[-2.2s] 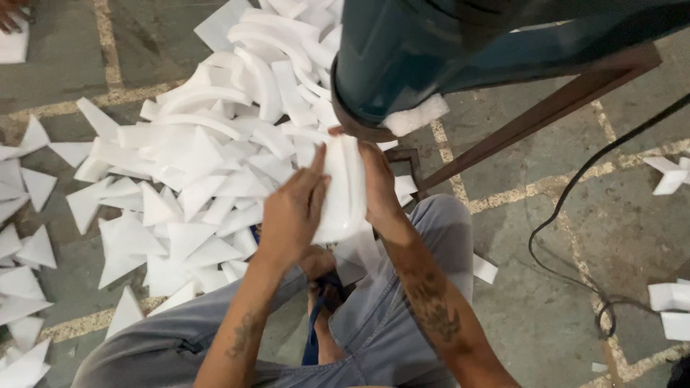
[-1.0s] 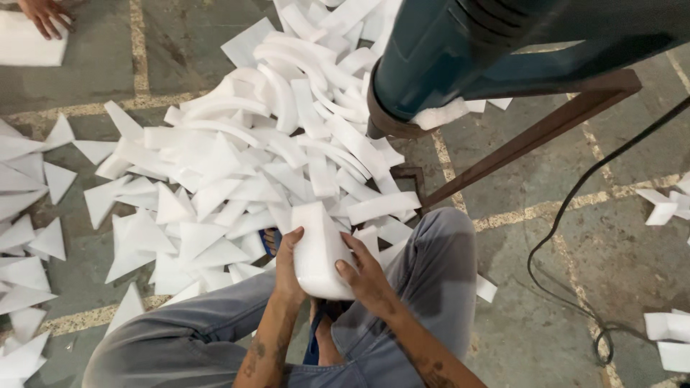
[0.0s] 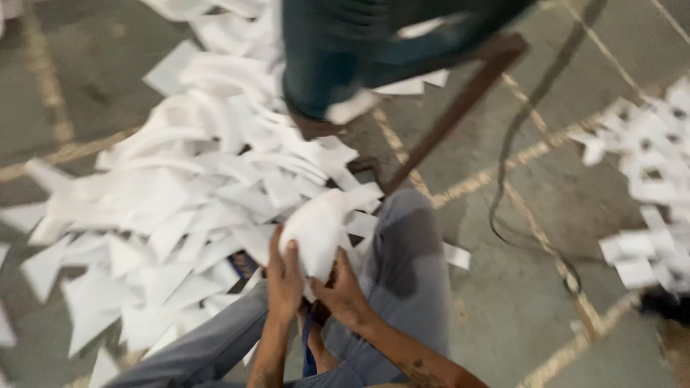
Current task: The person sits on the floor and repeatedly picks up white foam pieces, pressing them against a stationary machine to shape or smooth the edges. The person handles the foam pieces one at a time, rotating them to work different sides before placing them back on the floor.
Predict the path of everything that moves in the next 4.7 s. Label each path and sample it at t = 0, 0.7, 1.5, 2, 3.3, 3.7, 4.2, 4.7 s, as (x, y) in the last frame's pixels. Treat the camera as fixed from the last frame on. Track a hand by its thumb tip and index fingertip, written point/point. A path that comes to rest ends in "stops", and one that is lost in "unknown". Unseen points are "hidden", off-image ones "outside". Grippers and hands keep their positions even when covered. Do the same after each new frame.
white foam corner piece: (314, 233) (310, 239) (293, 259) (308, 228) (335, 267) (332, 275) (318, 277) (305, 264)
left hand: (291, 241)/(280, 225) (289, 265)/(276, 235) (254, 251)/(254, 239) (259, 254)/(259, 254) (329, 270)/(321, 236) (325, 269)/(316, 242) (306, 272)/(298, 247) (294, 263)/(286, 237)
right hand: (308, 278)/(320, 245) (317, 278)/(326, 248) (337, 265)/(344, 233) (343, 250)/(361, 231) (353, 237)/(350, 209) (347, 242)/(342, 223) (340, 244)/(332, 224) (315, 248)/(321, 209)

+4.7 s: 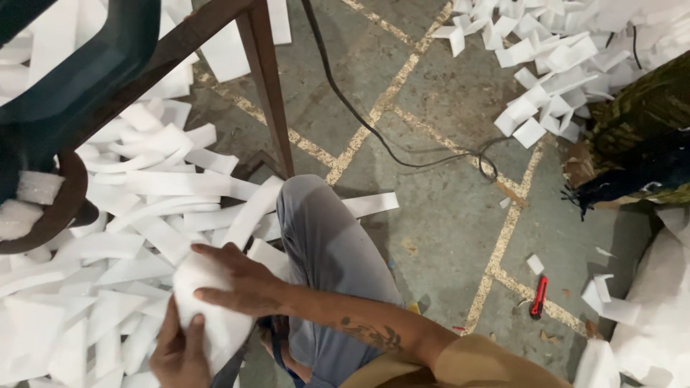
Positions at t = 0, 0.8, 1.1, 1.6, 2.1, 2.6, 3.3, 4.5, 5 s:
white foam corner piece: (210, 313) (194, 317) (198, 316) (199, 315) (202, 316) (204, 314) (209, 311) (217, 298) (210, 295)
left hand: (200, 316)/(178, 295) (179, 324)/(159, 302) (184, 322)/(166, 303) (185, 322)/(165, 308) (188, 320)/(166, 304) (189, 320)/(166, 305) (193, 317)/(173, 303) (194, 330)/(180, 313) (196, 325)/(179, 307)
right hand: (202, 297)/(198, 249) (211, 319)/(206, 277) (216, 314)/(212, 276) (217, 311)/(214, 277) (219, 311)/(214, 277) (219, 311)/(214, 277) (226, 299)/(219, 273) (216, 262)/(200, 238) (214, 266)/(201, 236)

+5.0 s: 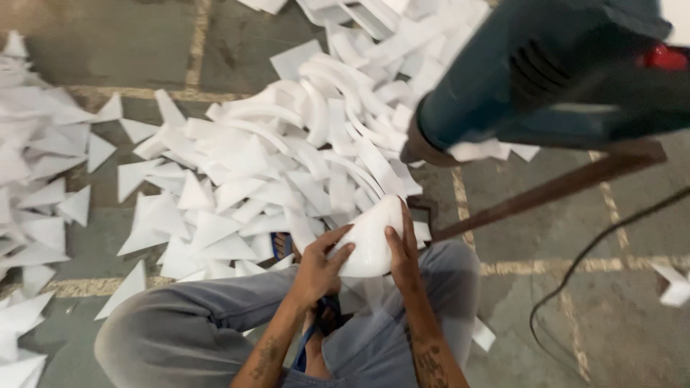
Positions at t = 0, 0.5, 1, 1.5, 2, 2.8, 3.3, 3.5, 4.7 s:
white foam corner piece: (370, 240) (374, 242) (377, 250) (372, 195) (380, 203) (370, 205) (351, 204) (353, 213) (402, 232)
left hand: (352, 247)/(350, 227) (361, 247)/(358, 221) (373, 242)/(373, 215) (370, 180)/(368, 151) (376, 201)/(383, 166) (361, 206)/(363, 180) (316, 178)/(338, 180) (325, 190)/(330, 187) (396, 235)/(404, 199)
right hand: (391, 228)/(398, 203) (404, 224)/(402, 196) (413, 222)/(399, 200) (411, 165)/(390, 153) (391, 191)/(417, 167) (343, 237)/(397, 191) (357, 242)/(374, 202) (355, 257)/(371, 220) (432, 211)/(424, 192)

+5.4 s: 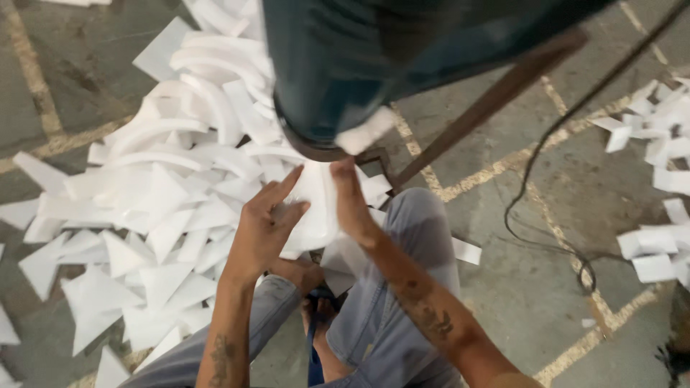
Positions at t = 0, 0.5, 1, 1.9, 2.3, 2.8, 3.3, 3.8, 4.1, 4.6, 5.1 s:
white foam corner piece: (315, 205) (315, 234) (252, 206) (287, 230) (287, 258) (343, 234) (317, 227) (339, 246) (332, 235) (310, 209) (311, 239)
left hand: (305, 209)/(298, 171) (310, 220)/(307, 196) (226, 208)/(231, 192) (259, 226)/(277, 203) (229, 218)/(272, 215) (331, 244)/(329, 217) (303, 224)/(298, 203) (323, 249)/(325, 221) (319, 241)/(316, 207) (296, 210)/(288, 179) (308, 240)/(305, 219)
right hand: (337, 161)/(327, 157) (329, 223)/(350, 185) (464, 210)/(475, 209) (326, 247)/(301, 244) (336, 241)/(314, 240) (384, 202)/(373, 176) (515, 150)/(548, 131) (357, 228)/(368, 187) (361, 208)/(357, 171) (331, 165)/(313, 149) (306, 242)/(344, 193)

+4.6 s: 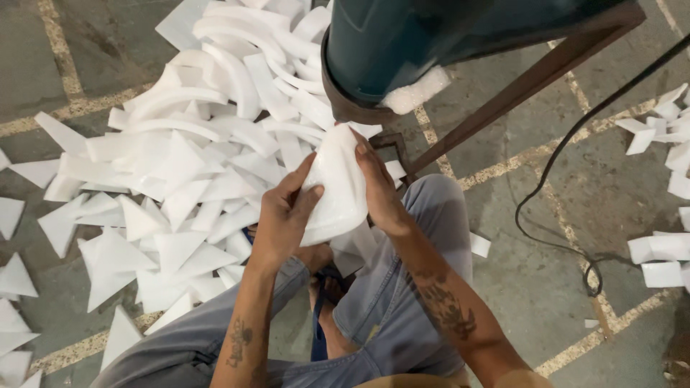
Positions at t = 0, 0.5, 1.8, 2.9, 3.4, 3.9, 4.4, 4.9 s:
white foam corner piece: (335, 189) (332, 220) (329, 224) (338, 232) (331, 212) (314, 196) (294, 170) (312, 201)
left hand: (322, 188)/(316, 157) (328, 220)/(327, 199) (320, 199)/(323, 190) (335, 205)/(340, 191) (328, 215)/(322, 175) (309, 195)/(299, 153) (290, 147)/(281, 99) (313, 219)/(308, 173)
right hand: (361, 146)/(342, 129) (326, 222)/(368, 177) (383, 193)/(360, 172) (357, 189)/(353, 159) (360, 176)/(357, 149) (349, 152)/(332, 137) (322, 147)/(311, 144) (334, 188)/(335, 153)

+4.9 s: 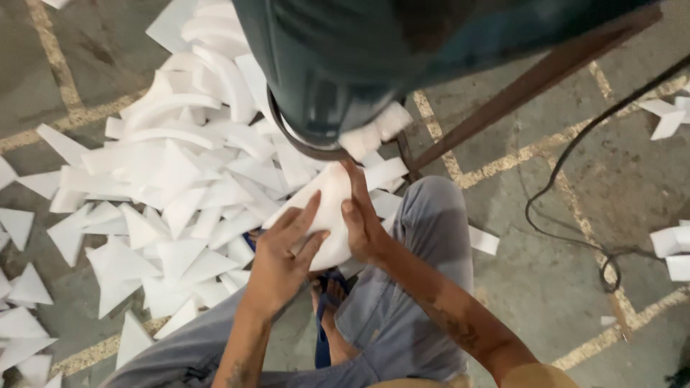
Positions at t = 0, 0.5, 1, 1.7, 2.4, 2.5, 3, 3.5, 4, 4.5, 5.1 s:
white foam corner piece: (326, 216) (330, 232) (325, 255) (357, 258) (351, 248) (346, 240) (322, 190) (332, 209) (328, 241) (343, 175) hidden
left hand: (328, 236)/(320, 190) (325, 234)/(309, 200) (292, 237)/(309, 229) (350, 263)/(345, 222) (340, 245)/(334, 209) (333, 236)/(328, 202) (308, 165)/(303, 131) (320, 205)/(321, 168) (319, 234)/(309, 208) (210, 240)/(211, 228) (234, 244)/(234, 234)
right hand: (348, 200)/(347, 164) (368, 209)/(357, 177) (351, 273)/(337, 257) (385, 230)/(371, 196) (369, 202)/(338, 193) (364, 192)/(333, 185) (348, 140)/(324, 136) (356, 166)/(334, 146) (365, 196)/(331, 178) (372, 180)/(349, 182) (288, 241)/(282, 218)

